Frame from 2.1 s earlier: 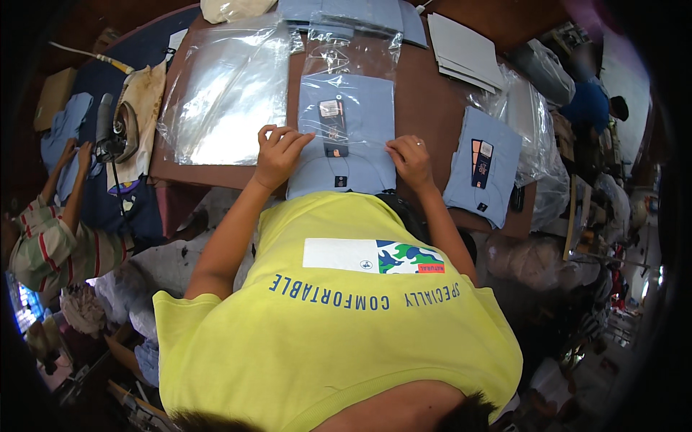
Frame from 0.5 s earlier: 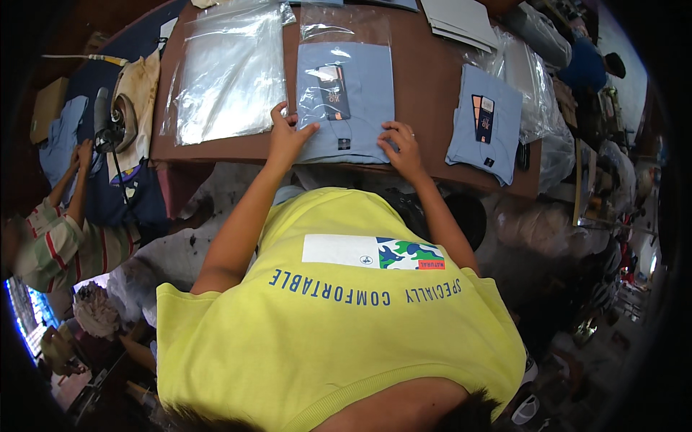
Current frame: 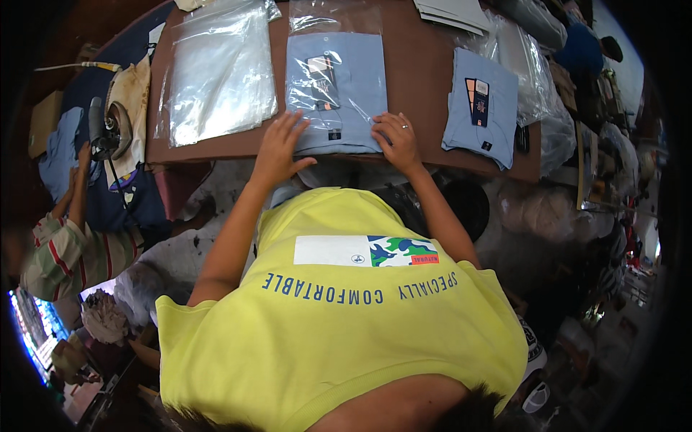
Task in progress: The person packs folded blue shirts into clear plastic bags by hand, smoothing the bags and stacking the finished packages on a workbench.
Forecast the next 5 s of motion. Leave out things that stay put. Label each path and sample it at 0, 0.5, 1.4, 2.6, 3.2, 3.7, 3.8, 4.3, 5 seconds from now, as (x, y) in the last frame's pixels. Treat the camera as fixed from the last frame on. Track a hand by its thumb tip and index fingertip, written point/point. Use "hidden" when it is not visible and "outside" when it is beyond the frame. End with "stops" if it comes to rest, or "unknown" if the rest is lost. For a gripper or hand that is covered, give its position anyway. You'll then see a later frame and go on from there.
folded blue shirt: (335, 93) (336, 93) (345, 83) (345, 60) (345, 52) (348, 57) (349, 60) (348, 66) (365, 61)
clear plastic bag: (335, 73) (336, 74) (347, 68) (345, 58) (345, 52) (348, 58) (349, 61) (348, 76) (364, 66)
left hand: (309, 150)/(304, 115) (336, 152)/(345, 127) (317, 130)/(323, 121) (308, 109)/(313, 100) (309, 93)/(314, 90) (309, 103)/(313, 96) (307, 112)/(311, 103) (300, 123)/(299, 105) (329, 116)/(341, 120)
right hand: (375, 133)/(377, 130) (377, 134)/(377, 131) (372, 135)/(373, 129) (368, 112)/(365, 108) (369, 95)/(367, 94) (373, 105)/(369, 100) (373, 110)/(370, 105) (397, 111)/(402, 106) (330, 121)/(332, 104)

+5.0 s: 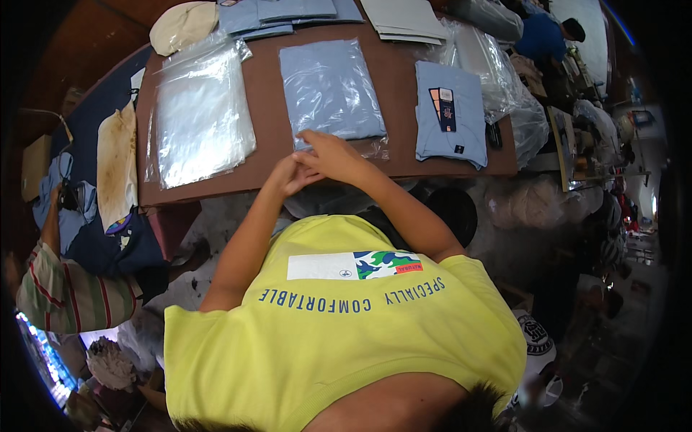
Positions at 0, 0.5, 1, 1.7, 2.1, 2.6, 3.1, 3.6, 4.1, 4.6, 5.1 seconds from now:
folded blue shirt: (331, 90) (328, 94) (326, 98) (322, 101) (320, 108) (325, 104) (323, 107) (321, 104) (320, 100) (320, 96) (321, 90)
clear plastic bag: (332, 95) (330, 102) (327, 105) (323, 111) (322, 115) (325, 113) (323, 117) (321, 104) (320, 100) (320, 96) (321, 90)
left hand: (306, 147)/(318, 150) (307, 189)/(319, 171) (301, 197)/(315, 179) (296, 197)/(306, 183) (359, 151)/(370, 131) (328, 180)/(335, 134) (281, 185)/(291, 170) (280, 130)/(277, 133) (282, 111)/(272, 115) (285, 107)/(273, 114) (287, 103)/(292, 96)
right hand: (307, 150)/(307, 135) (324, 141)/(310, 127) (319, 138)/(304, 125) (364, 180)/(361, 162) (367, 182)/(365, 176) (384, 196)/(381, 172) (374, 173)/(369, 169) (373, 127)/(372, 128) (367, 107)/(368, 110) (362, 105)/(367, 111) (362, 97)/(356, 90)

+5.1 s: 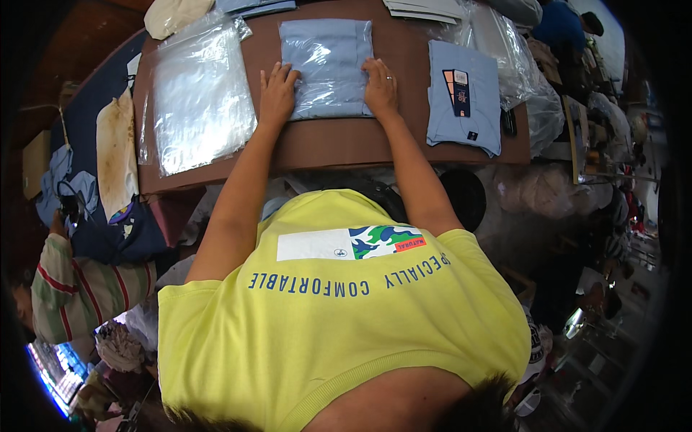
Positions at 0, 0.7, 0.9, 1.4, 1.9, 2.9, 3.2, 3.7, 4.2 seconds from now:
folded blue shirt: (328, 68) (326, 130) (331, 120) (336, 107) (330, 108) (329, 106) outside outside outside
clear plastic bag: (328, 68) (326, 130) (331, 120) (336, 107) (330, 108) (329, 106) outside outside outside
left hand: (292, 82)/(297, 74) (274, 170)/(290, 144) (276, 150)/(286, 134) (288, 74)/(274, 66) (336, 99)/(326, 75) (303, 119)/(293, 106) outside (351, 86)/(349, 79) (436, 123)/(427, 115)
right hand: (371, 77)/(365, 68) (382, 166)/(365, 138) (381, 139)/(374, 125) (370, 66)/(387, 56) (338, 93)/(342, 69) (368, 127)/(373, 105) outside (480, 98)/(492, 97) (480, 139)/(487, 139)

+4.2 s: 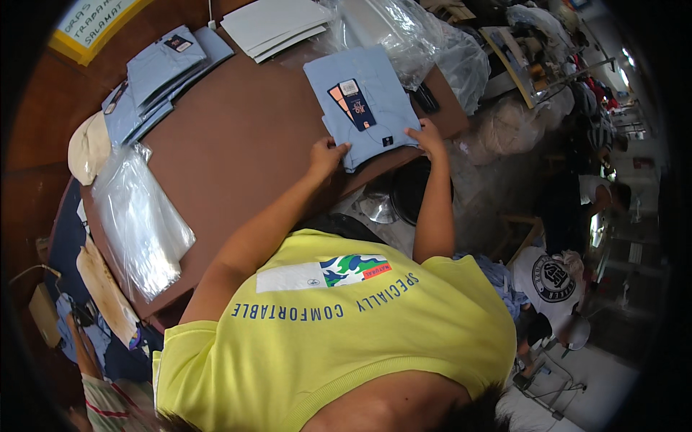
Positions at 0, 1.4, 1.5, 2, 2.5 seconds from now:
folded blue shirt: (361, 105) (362, 105) (358, 104) (244, 189) (227, 207)
left hand: (349, 144)/(339, 139) (346, 137)/(337, 132) (339, 137)/(330, 131) (240, 236)/(232, 230) (135, 204)/(117, 190)
right hand: (403, 130)/(413, 124) (402, 121)/(406, 117) (401, 122)/(403, 114) (305, 189)/(306, 170) (211, 220)/(199, 212)

